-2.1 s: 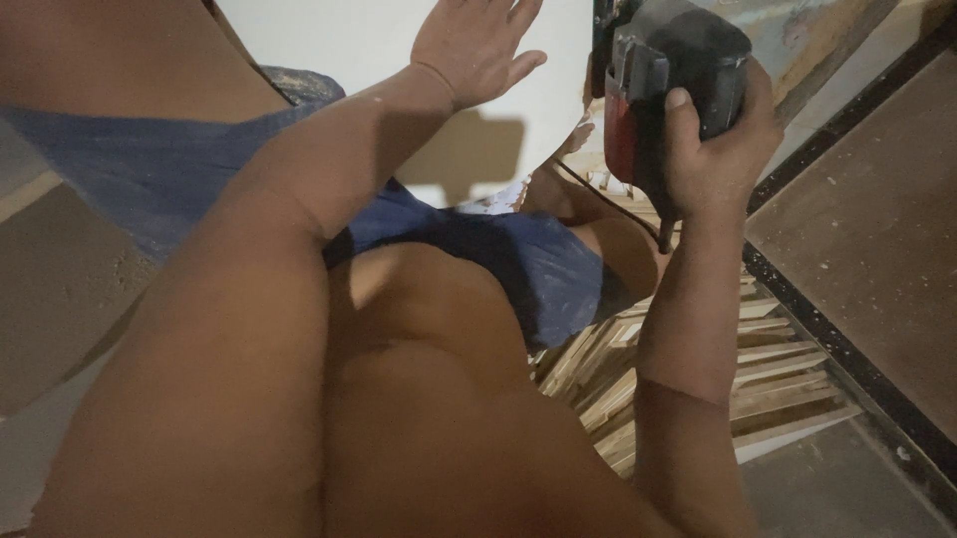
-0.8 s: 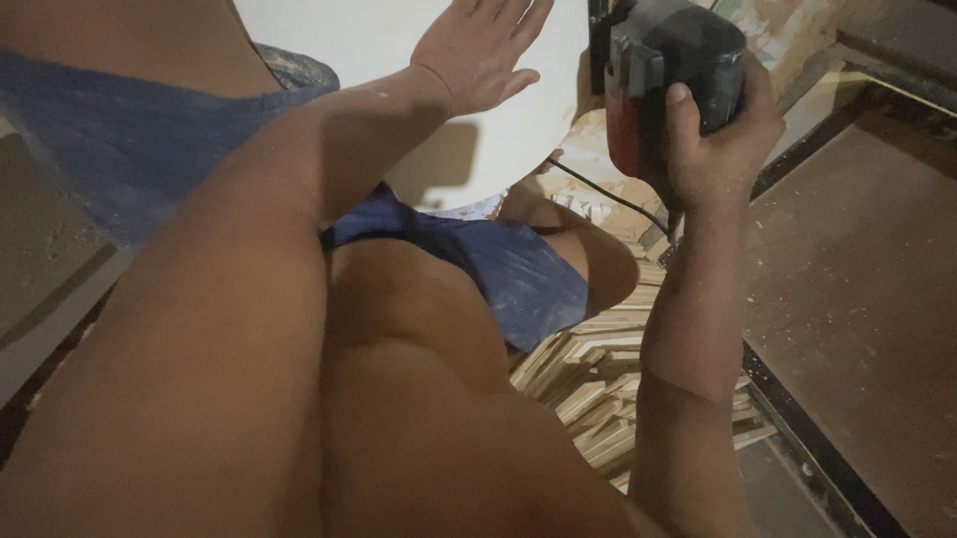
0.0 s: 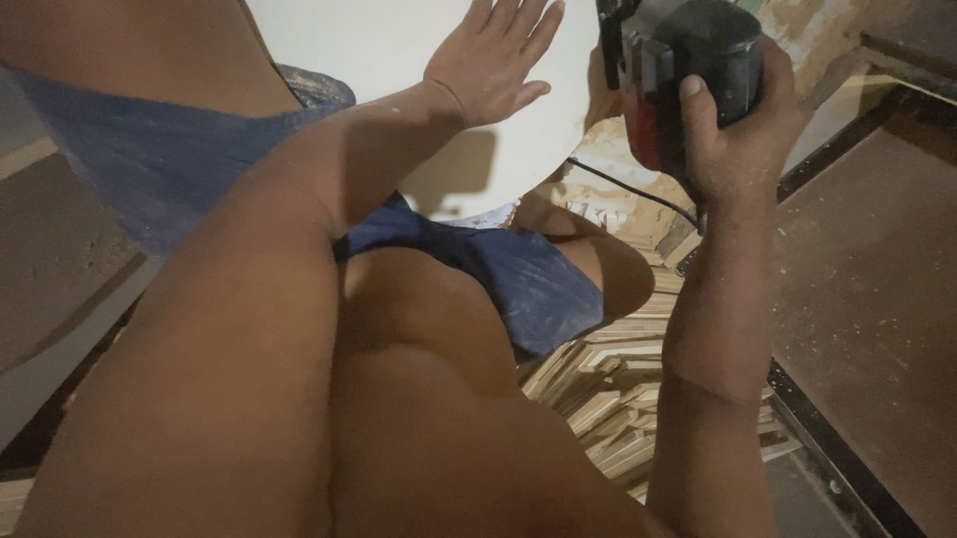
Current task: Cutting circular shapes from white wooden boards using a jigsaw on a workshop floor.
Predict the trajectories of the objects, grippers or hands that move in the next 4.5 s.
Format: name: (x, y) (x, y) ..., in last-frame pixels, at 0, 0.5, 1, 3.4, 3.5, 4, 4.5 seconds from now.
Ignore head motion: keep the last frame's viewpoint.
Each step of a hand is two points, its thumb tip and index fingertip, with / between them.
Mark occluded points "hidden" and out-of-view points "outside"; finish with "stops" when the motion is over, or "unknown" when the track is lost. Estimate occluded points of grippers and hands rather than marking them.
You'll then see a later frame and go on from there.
black and red jigsaw: (683, 84) (679, 64) (668, 64) hidden (682, 15) outside outside
white wooden board: (416, 67) (403, 43) (406, 39) (422, 54) (419, 53) (423, 47) (438, 55)
left hand: (546, 90)/(560, 5) (548, 93)/(559, 6) (538, 94)/(550, 11) (553, 87)/(563, 2) (556, 85)/(568, 1) (558, 85)/outside (568, 84)/outside
right hand: (697, 81)/(741, 38) (689, 70)/(733, 27) (681, 65)/(718, 35) unknown

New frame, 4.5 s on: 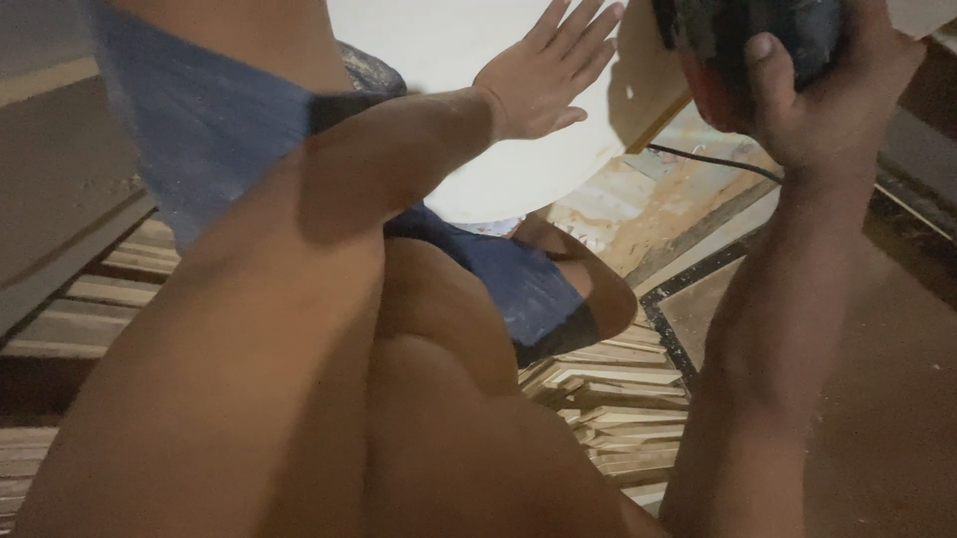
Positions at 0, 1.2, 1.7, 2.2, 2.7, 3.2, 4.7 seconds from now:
black and red jigsaw: (740, 48) (743, 25) (740, 9) outside outside outside outside
white wooden board: (471, 63) (475, 66) (475, 68) (477, 60) (491, 29) outside (518, 77)
left hand: (589, 118)/(619, 41) (587, 124)/(612, 53) (591, 124)/(617, 53) (593, 126)/(604, 62) (568, 182)/(601, 136) (549, 179)/(546, 138) outside
right hand: (761, 37)/(803, 6) (760, 20)/outside unknown

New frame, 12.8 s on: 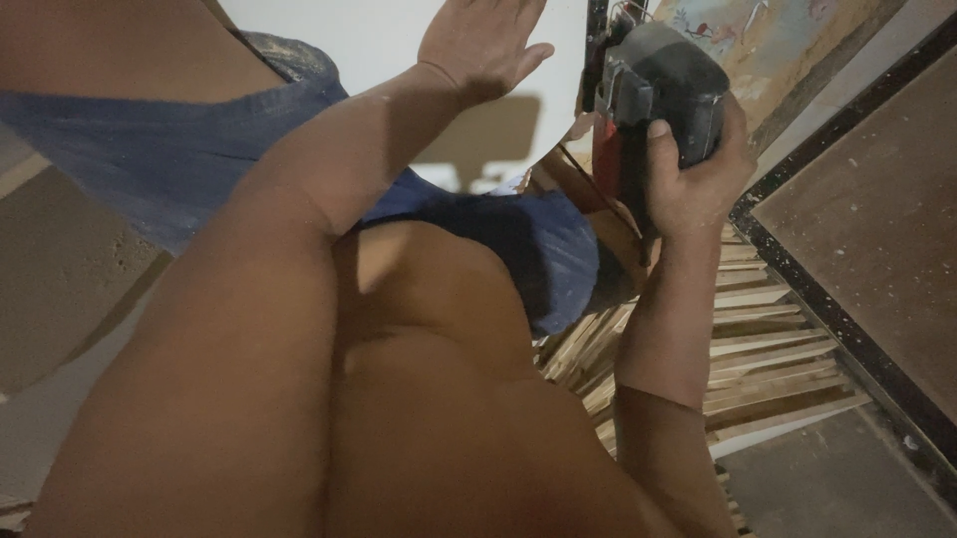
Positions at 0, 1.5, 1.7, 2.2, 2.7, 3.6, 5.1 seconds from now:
black and red jigsaw: (658, 112) (671, 59) (672, 51) (678, 38) (680, 21) outside outside
white wooden board: (404, 60) (391, 29) (396, 29) (397, 27) (402, 41) (417, 33) (431, 47)
left hand: (547, 52)/outside (552, 53)/outside (551, 55)/outside (553, 56)/outside (556, 57)/outside (561, 56)/outside (569, 54)/outside
right hand: (664, 123)/(707, 84) (678, 78)/(727, 28) (681, 72)/(728, 19) (688, 57)/outside (692, 34)/outside (702, 6)/outside outside

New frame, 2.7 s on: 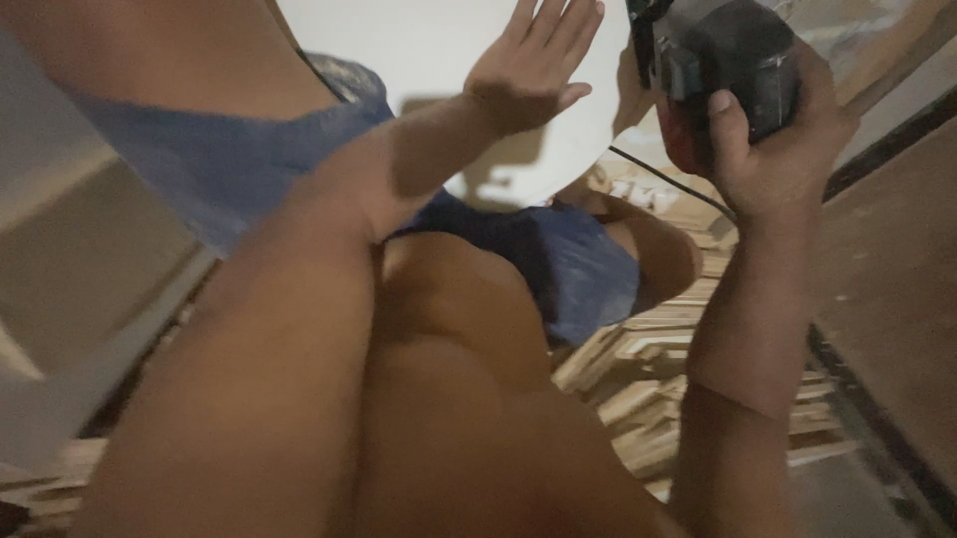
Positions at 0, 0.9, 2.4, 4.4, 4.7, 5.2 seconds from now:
black and red jigsaw: (715, 78) (726, 49) (733, 21) outside outside outside
white wooden board: (446, 63) (460, 56) (471, 70) (467, 54) (476, 57) (480, 56)
right hand: (726, 92)/(772, 46) (738, 69)/(782, 17) (745, 32)/outside outside outside outside

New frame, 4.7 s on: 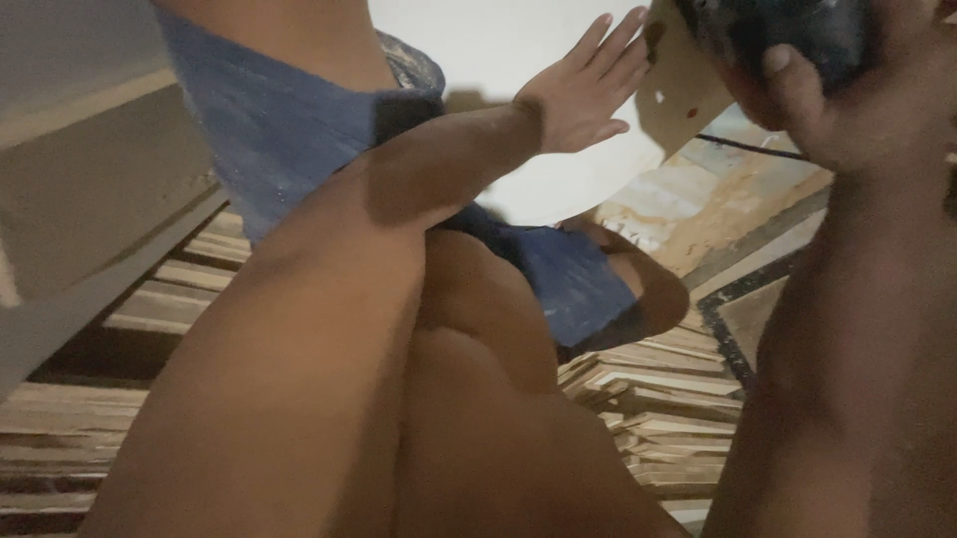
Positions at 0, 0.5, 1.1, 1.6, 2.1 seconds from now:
black and red jigsaw: (770, 45) (772, 23) (772, 10) (774, 0) outside
white wooden board: (516, 72) (520, 72) (520, 66) (525, 62) (530, 58)
right hand: (783, 43)/outside (786, 35)/outside (784, 20)/outside (789, 9)/outside (790, 2)/outside

